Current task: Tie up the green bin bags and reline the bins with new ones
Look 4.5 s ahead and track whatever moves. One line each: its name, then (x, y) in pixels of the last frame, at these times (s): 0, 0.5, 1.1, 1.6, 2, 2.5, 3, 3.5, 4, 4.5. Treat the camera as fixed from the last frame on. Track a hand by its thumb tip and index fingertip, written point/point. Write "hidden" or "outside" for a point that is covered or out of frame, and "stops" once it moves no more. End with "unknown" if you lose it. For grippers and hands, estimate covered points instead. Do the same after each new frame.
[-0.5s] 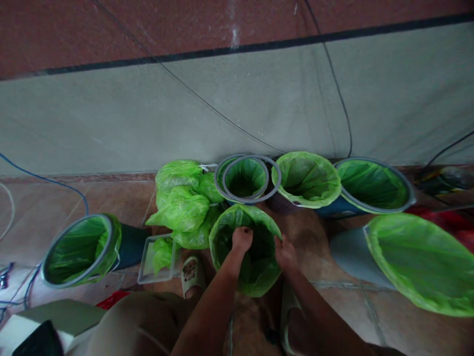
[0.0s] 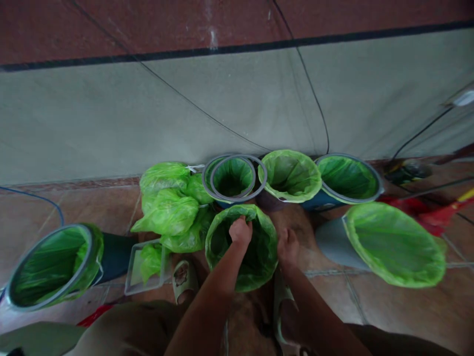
left hand: (249, 222)/(244, 220) (244, 234)/(242, 237) (237, 213)/(241, 209) (223, 224)/(221, 214) (237, 211)/(234, 209) (228, 220)/(224, 205) (241, 209)/(239, 211) (234, 218)/(233, 205) (232, 207)/(229, 206) (235, 215)/(233, 215)
right hand: (284, 228)/(279, 228) (266, 228)/(268, 222) (259, 216)/(252, 212) (261, 222)/(259, 218) (250, 212)/(250, 209) (267, 222)/(268, 221) (255, 210)/(254, 207) (257, 216)/(257, 216) (262, 216)/(263, 212) (250, 216)/(251, 215)

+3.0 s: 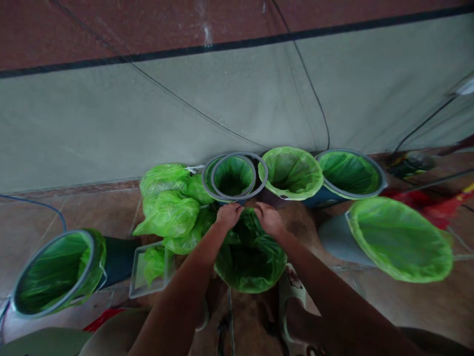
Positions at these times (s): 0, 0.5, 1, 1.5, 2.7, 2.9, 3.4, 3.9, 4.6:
left hand: (242, 208)/(241, 210) (236, 217)/(234, 205) (233, 207)/(231, 205) (237, 215)/(235, 214) (234, 219)/(233, 218) (230, 222)/(231, 216) (230, 222)/(231, 217) (229, 221)/(219, 209) (233, 218)/(233, 214)
right hand: (257, 209)/(256, 205) (259, 215)/(259, 215) (265, 215)/(266, 211) (253, 216)/(253, 214) (256, 218)/(255, 217) (258, 222)/(258, 216) (249, 215)/(249, 215) (270, 221)/(271, 220) unknown

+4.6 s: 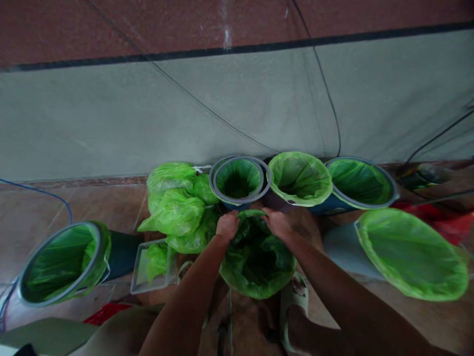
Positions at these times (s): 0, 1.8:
left hand: (238, 220)/(238, 216) (240, 234)/(232, 222)

